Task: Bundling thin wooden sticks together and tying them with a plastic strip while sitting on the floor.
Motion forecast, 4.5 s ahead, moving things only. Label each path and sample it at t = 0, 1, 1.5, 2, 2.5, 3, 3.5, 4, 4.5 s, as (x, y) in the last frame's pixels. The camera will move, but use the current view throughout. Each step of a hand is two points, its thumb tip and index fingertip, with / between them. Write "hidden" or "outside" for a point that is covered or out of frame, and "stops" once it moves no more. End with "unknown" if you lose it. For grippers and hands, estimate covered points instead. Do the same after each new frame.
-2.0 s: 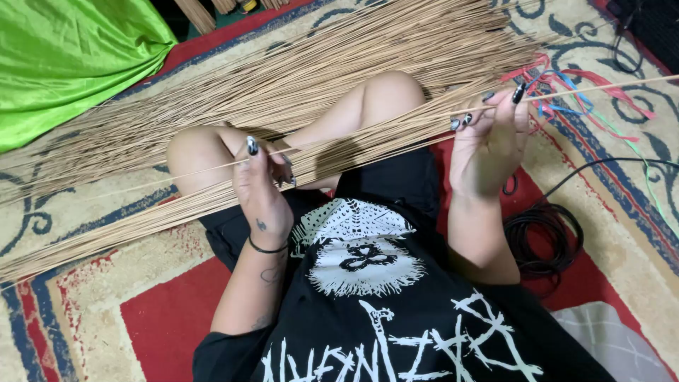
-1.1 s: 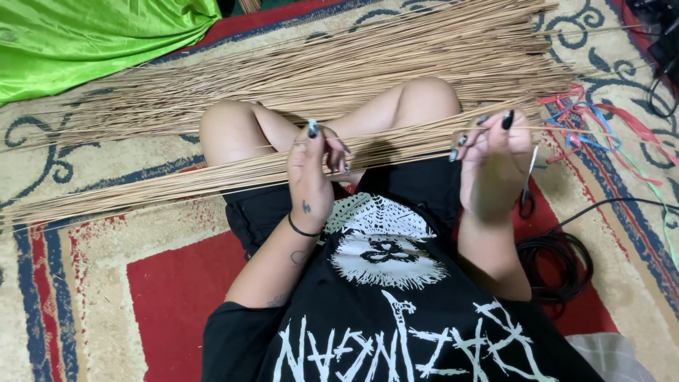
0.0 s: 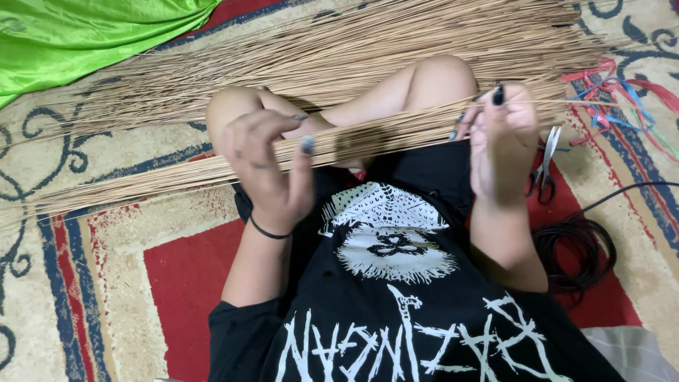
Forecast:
bundle of thin wooden sticks: (324, 146) (319, 149) (355, 147) (335, 145) (336, 146) (345, 142) (332, 159) (335, 156) (333, 145)
thin wooden stick: (355, 123) (377, 147) (392, 135) hidden hidden hidden hidden hidden hidden
left hand: (304, 140)/(295, 123) (364, 152)/(356, 137) (382, 152)/(370, 131) (312, 155)/(298, 124) (342, 161)/(325, 140) (332, 165)/(318, 150) (335, 169)/(322, 146) (341, 165)/(327, 141) (353, 163)/(327, 130)
right hand: (495, 96)/(489, 104) (399, 134)/(399, 137) (447, 119)/(449, 121) (526, 92)/(555, 85) (541, 108)/(569, 95) (580, 76)/(560, 73) (592, 50)/(543, 58) (586, 60)/(547, 69) (436, 49)/(427, 48)

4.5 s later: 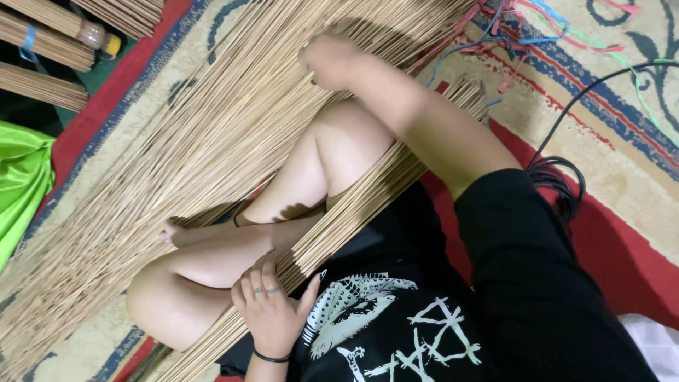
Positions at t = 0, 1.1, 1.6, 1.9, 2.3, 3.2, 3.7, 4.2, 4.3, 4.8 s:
bundle of thin wooden sticks: (286, 271) (283, 277) outside stops
thin wooden stick: hidden (148, 121) (239, 300) (183, 371) outside outside outside outside outside outside
left hand: (318, 276)/(270, 259) (296, 273)/(273, 261) (227, 304)/(237, 274) outside (224, 380)/(236, 358) outside outside outside outside outside
right hand: (325, 71)/(314, 74) (239, 84)/(225, 81) (250, 296)/(249, 286) (356, 238)/(335, 240) (350, 271)/(336, 258) (443, 279)/(403, 275) (411, 289)/(394, 283) (427, 256)/(400, 249) (395, 289)/(374, 278) (405, 288)/(383, 276)

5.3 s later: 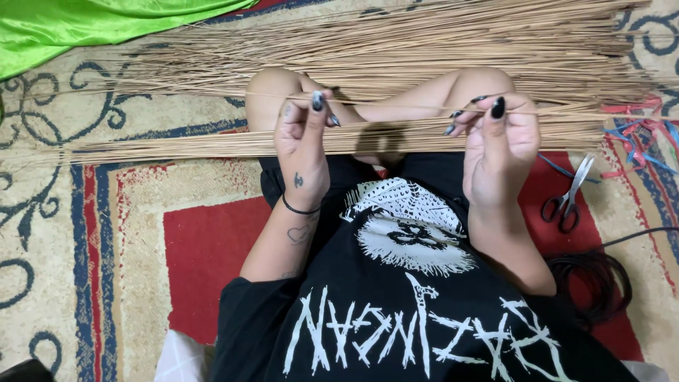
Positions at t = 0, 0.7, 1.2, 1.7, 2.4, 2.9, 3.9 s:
thin wooden stick: (366, 104) (376, 117) (372, 103) (374, 107) (360, 107) (336, 102) (324, 104)
left hand: (317, 101)/(326, 99) (347, 111)/(353, 109) (319, 104)/(340, 90) (359, 110)/(368, 121) (328, 104)/(346, 97) (280, 101)/(299, 92) (106, 118)/(128, 108)
right hand: (501, 106)/(486, 107) (466, 115)/(456, 115) (498, 104)/(486, 102) (498, 104)/(492, 103) (514, 90)/(503, 91) (507, 90)/(497, 90) (580, 57)/(569, 59)

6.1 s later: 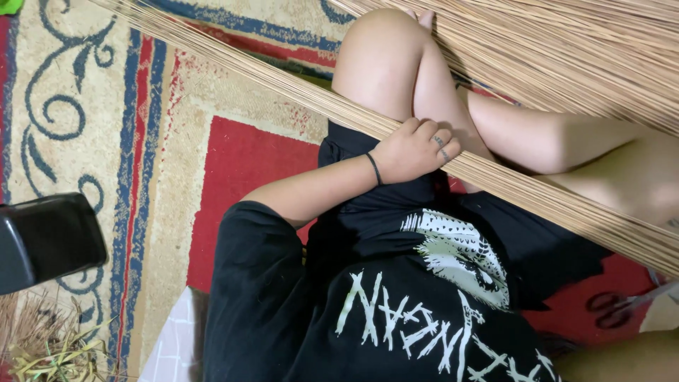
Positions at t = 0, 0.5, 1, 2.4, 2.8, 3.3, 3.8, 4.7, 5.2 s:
bundle of thin wooden sticks: (430, 152) (417, 152) (439, 154) (447, 152) (444, 126) (447, 122) (424, 134) stops
thin wooden stick: hidden hidden hidden hidden hidden outside (373, 67) (335, 36) (327, 61)
left hand: (446, 146)/(452, 143) (445, 146)/(449, 146) (450, 180)/(462, 142) (463, 185)/(479, 132) (474, 164)/(477, 90) (484, 145)/(483, 84) (473, 89)/(496, 108) (517, 199)/(525, 200) (516, 196)/(532, 189)

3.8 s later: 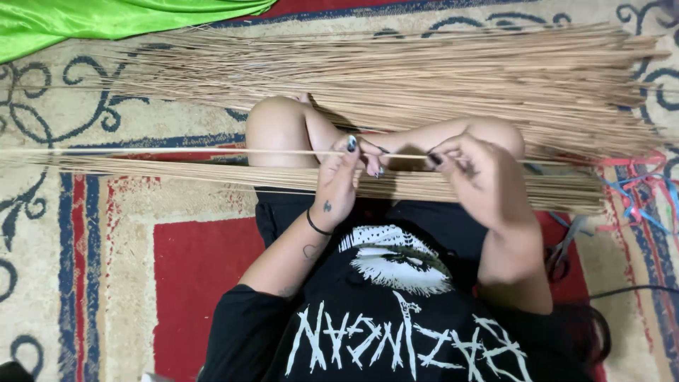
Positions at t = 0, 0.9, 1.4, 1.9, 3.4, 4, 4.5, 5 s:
thin wooden stick: (265, 151) (209, 140) (211, 159) (236, 187) (294, 192) (329, 179) (299, 174) (295, 182)
left hand: (352, 145)/(379, 154) (413, 225)/(420, 223) (410, 223)/(420, 213) (383, 213)/(394, 205) (347, 192)/(354, 195) (321, 180)/(336, 171) (201, 158)/(201, 153) (191, 167)/(185, 157)
right hand: (437, 160)/(433, 156) (476, 237)/(446, 225) (483, 232)/(447, 216) (542, 241)/(501, 226) (545, 226)/(515, 217) (539, 227)/(509, 211) (608, 224)/(586, 196) (549, 222)/(523, 218)

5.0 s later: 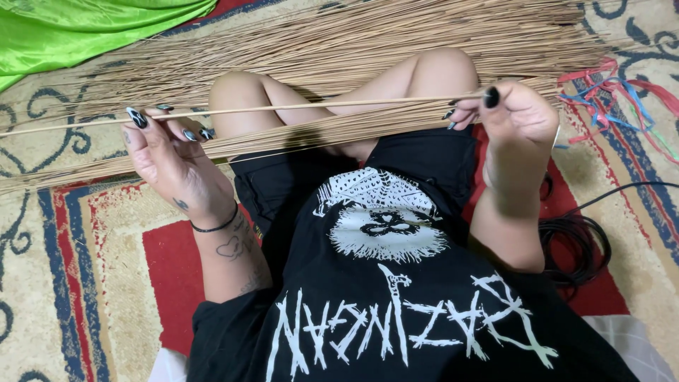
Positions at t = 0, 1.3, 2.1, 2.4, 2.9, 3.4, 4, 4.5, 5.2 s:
thin wooden stick: (244, 109) (226, 137) (210, 129) (227, 138) (212, 112) (155, 163) (169, 158) (141, 133) (148, 113)
left hand: (147, 123)/(139, 115) (323, 120)/(331, 110) (285, 112)/(293, 106) (285, 120)/(293, 117) (270, 100)/(272, 98) (385, 141)/(382, 108) (362, 145)/(360, 143) (412, 143)/(399, 108) (351, 130)/(346, 124)
right hand: (489, 91)/(470, 103) (432, 93)/(411, 107) outside/(644, 125) (484, 75)/(479, 68) (433, 96)/(423, 103) (412, 122)/(387, 103) (440, 110)/(414, 94) (425, 117)/(403, 103) (439, 108)/(420, 86)

